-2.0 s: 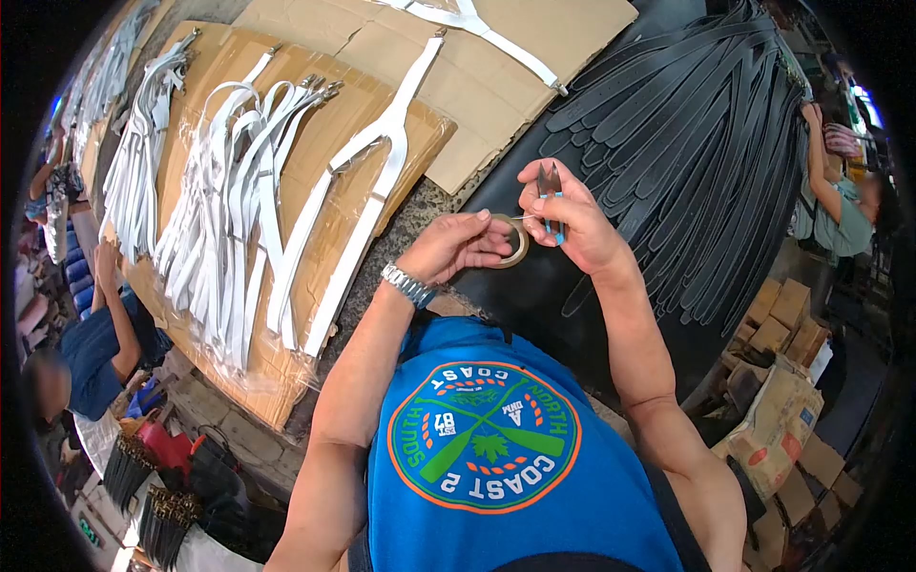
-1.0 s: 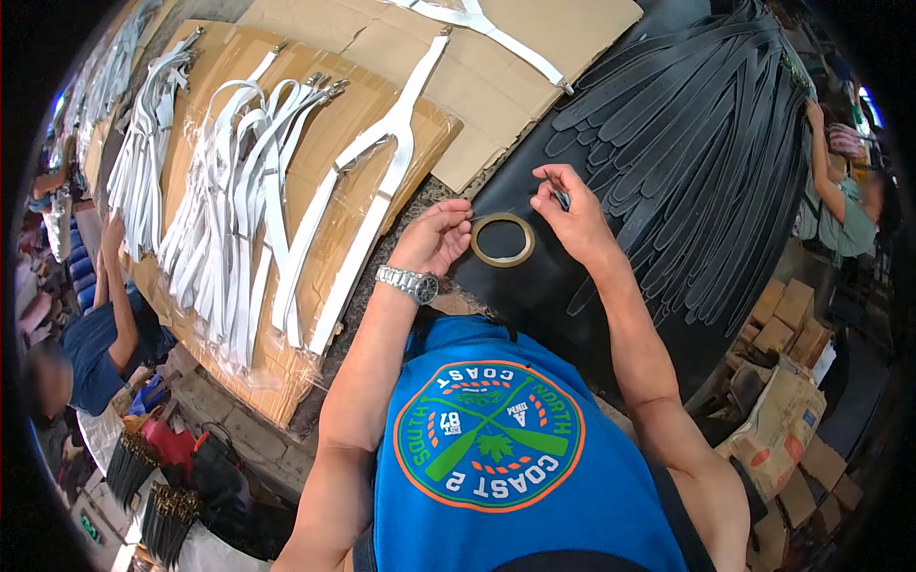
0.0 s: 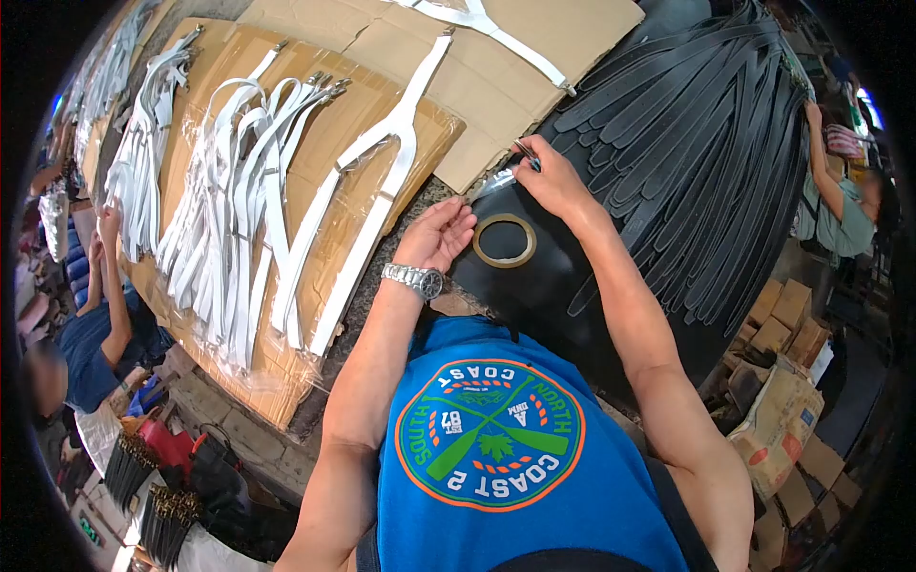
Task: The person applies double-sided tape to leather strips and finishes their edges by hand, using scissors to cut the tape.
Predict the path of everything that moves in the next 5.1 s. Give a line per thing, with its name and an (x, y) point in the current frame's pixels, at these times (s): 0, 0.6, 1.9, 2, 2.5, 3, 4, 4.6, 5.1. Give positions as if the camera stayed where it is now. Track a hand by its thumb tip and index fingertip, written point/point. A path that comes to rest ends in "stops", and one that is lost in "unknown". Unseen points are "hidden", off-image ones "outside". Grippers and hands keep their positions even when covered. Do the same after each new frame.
roll of clear yellowish tape: (504, 240) (504, 240) (504, 240) (504, 240) (504, 240) (504, 240) (495, 291) (474, 336) (471, 352)
blue-handled thread snips: (528, 157) (516, 137) (528, 135) (531, 132) hidden hidden (573, 239) stops
left hand: (451, 200)/(459, 201) (462, 187)/(465, 187) (459, 195)/(452, 206) (452, 197)/(443, 201) (474, 191)/(473, 181) (472, 188)/(472, 182) (499, 321)/(510, 314) (453, 359)/(456, 331) (441, 354)/(461, 357)
right hand: (517, 169)/(517, 148) (513, 144)/(516, 129) (510, 146)/(532, 121) (511, 143)/(536, 116) (512, 154)/(511, 135) (505, 155)/(515, 138) (529, 329)/(525, 309) (501, 371)/(497, 350) (494, 375)/(485, 360)

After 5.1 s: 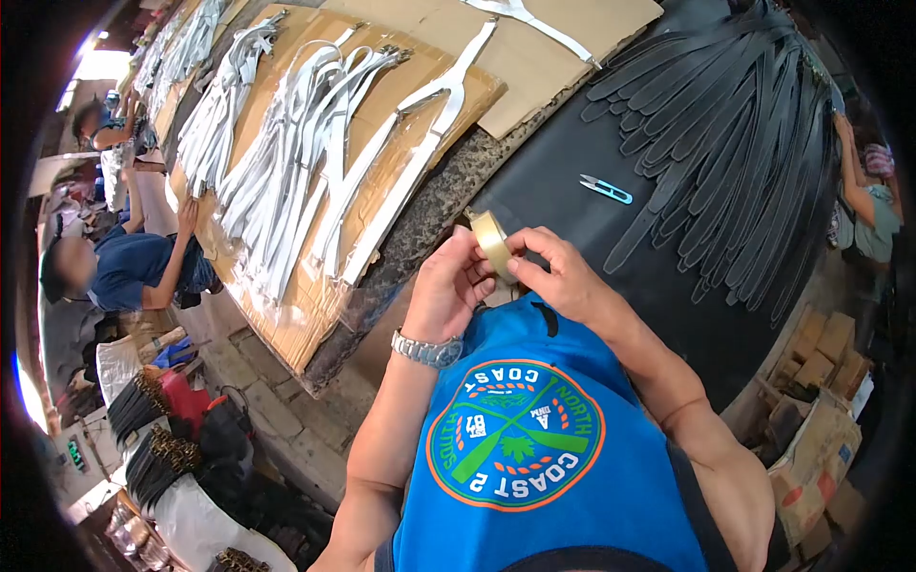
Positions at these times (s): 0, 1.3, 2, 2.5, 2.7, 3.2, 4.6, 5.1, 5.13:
roll of clear yellowish tape: (494, 247) (482, 252) (493, 249) (490, 245) (484, 247) (479, 249) (465, 250) stops
left hand: (461, 231)/(482, 243) (441, 233)/(458, 237) (466, 237)/(484, 246) (455, 226)/(470, 235) (443, 224)/(459, 231) (446, 238)/(455, 242) (464, 253)/(470, 253) (485, 265)/(482, 270) (485, 265)/(481, 272)
right hand: (514, 266)/(507, 253) (515, 265)/(499, 254) (522, 262)/(505, 255) (524, 264)/(505, 255) (514, 265)/(493, 257) (518, 260)/(499, 249) (497, 258)/(487, 249) (495, 264)/(492, 264) (495, 264)/(493, 264)

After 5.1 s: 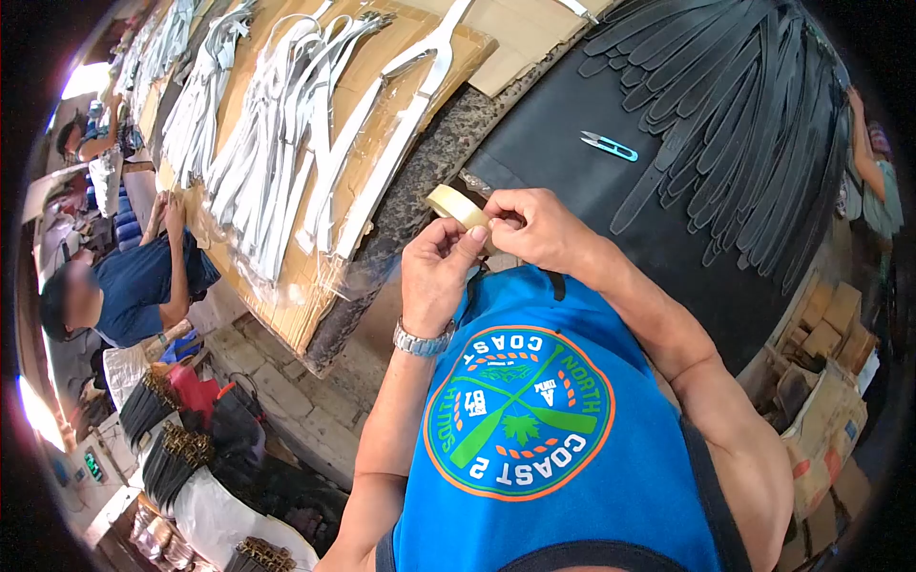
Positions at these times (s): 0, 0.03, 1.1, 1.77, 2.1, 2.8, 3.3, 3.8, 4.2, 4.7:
roll of clear yellowish tape: (459, 213) (461, 213) (468, 215) (458, 219) (457, 219) (453, 218) (457, 214) (435, 195) (441, 196) (444, 207)
left hand: (482, 229)/(479, 234) (482, 229)/(479, 237) (495, 227)/(484, 237) (496, 226)/(484, 237) (469, 211)/(472, 228) (484, 226)/(475, 234) (440, 198)/(450, 217) (454, 210)/(455, 217) (469, 223)/(466, 220) (467, 229)/(468, 225)
right hand: (493, 227)/(490, 228) (493, 227)/(492, 227) (508, 216)/(504, 211) (505, 223)/(514, 217) (523, 211)/(524, 206) (500, 222)/(511, 216) (536, 216)/(536, 214) (516, 224)/(512, 226) (495, 227)/(490, 205) (491, 234)/(497, 234)

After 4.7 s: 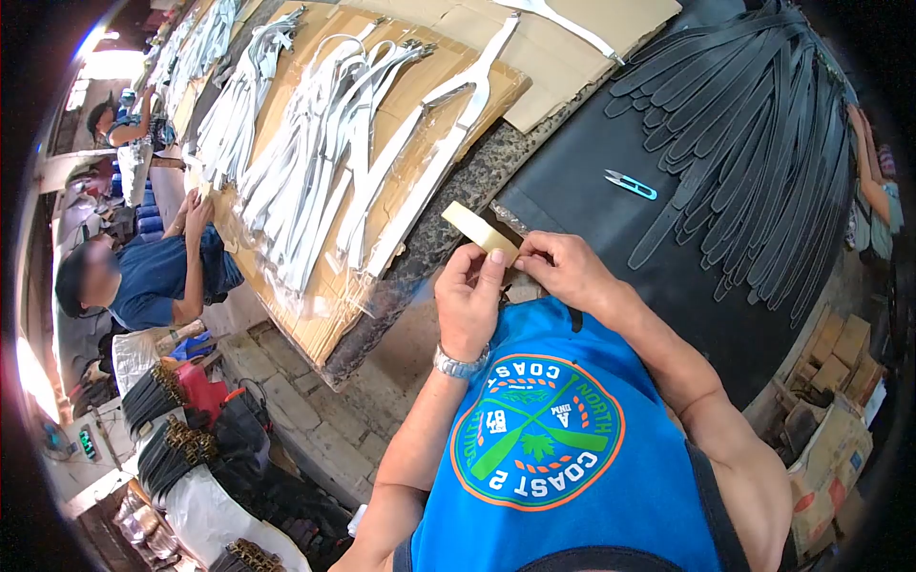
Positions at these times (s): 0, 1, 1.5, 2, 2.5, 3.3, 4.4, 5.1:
roll of clear yellowish tape: (479, 235) (513, 285) (515, 283) (503, 294) (495, 297) hidden (497, 280) (489, 285)
blue-handled thread snips: (630, 184) (630, 184) (630, 184) (630, 184) (624, 182) (576, 238) hidden (528, 243)
left hand: (501, 255)/(501, 252) (523, 282)/(523, 256) (528, 282)/(528, 256) (516, 270)/(516, 272) (510, 270)/(513, 272) (520, 251)/(525, 254) (511, 250)/(514, 258) (506, 261)/(509, 269)
right hand: (521, 263)/(526, 263) (537, 226)/(538, 234) (553, 207)/(557, 216) (557, 208)/(565, 213) (626, 191)/(627, 171) (571, 241)/(572, 240) (514, 249)/(515, 265) (510, 254)/(514, 248)

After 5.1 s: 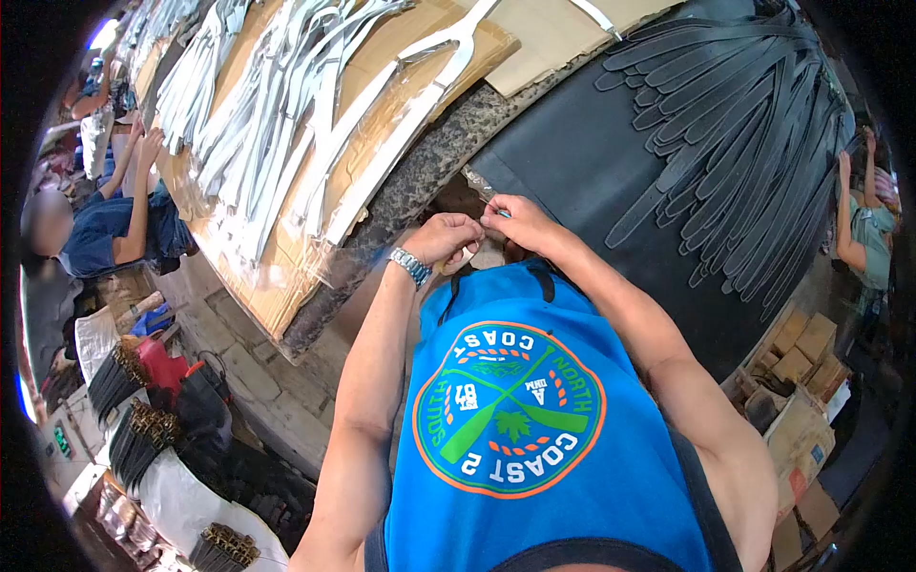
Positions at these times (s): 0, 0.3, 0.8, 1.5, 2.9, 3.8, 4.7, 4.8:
roll of clear yellowish tape: (458, 256) (456, 262) (452, 267) hidden (465, 239) (450, 246) (455, 241) (460, 237)
blue-handled thread snips: (502, 213) (508, 192) (514, 183) (526, 160) (495, 213) (500, 180) (528, 178) (525, 181)
left hand: (478, 232)/(480, 240) (466, 243)/(468, 250) (464, 248)/(468, 254) (476, 221)/(479, 226) (467, 213)/(465, 207) (447, 212)/(453, 210) (469, 213)/(471, 200) (474, 209)/(477, 196)
right hand: (482, 223)/(485, 217) (502, 199)/(507, 191) (503, 193)/(512, 183) (514, 189)/(527, 140) (476, 241)/(485, 212) (503, 185)/(506, 170) (513, 186)/(523, 176) (500, 185)/(505, 179)

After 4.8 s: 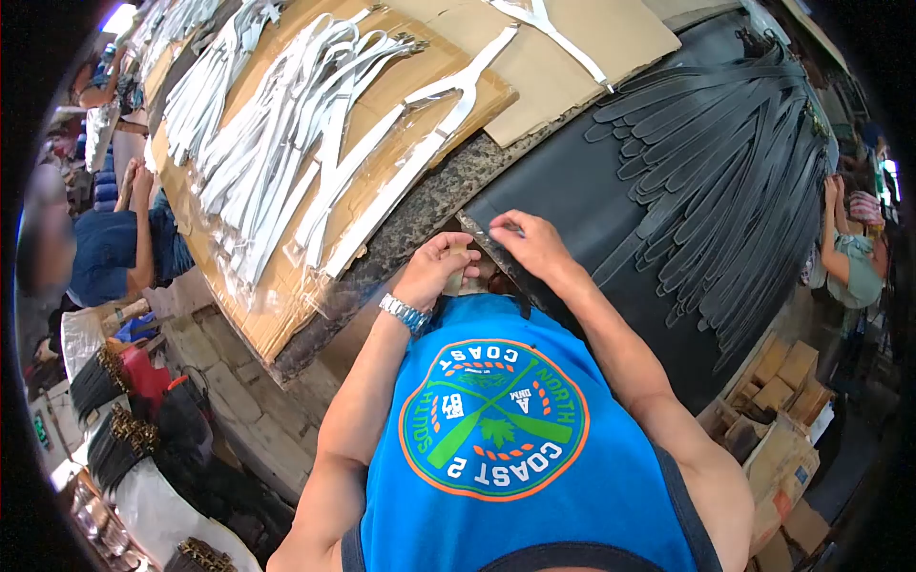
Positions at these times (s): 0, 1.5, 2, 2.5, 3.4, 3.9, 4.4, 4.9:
roll of clear yellowish tape: (454, 279) (483, 253) (475, 264) (475, 261) (473, 262) (481, 265) (478, 257) (466, 262)
blue-handled thread snips: (515, 230) (527, 201) (531, 226) hidden hidden (563, 222) stops
left hand: (468, 254)/(471, 241) (496, 223)/(497, 215) (484, 240)/(495, 217) (484, 239)/(494, 219) (487, 248)/(496, 224) (496, 245)/(501, 218) (484, 233)/(467, 179) (469, 237)/(454, 187)
right hand: (492, 232)/(497, 226) (507, 209)/(516, 208) (527, 237)/(524, 224) (508, 239)/(496, 252) (514, 246)/(513, 249) (511, 228)/(513, 205) (526, 190)/(533, 171) (544, 125)/(561, 115)

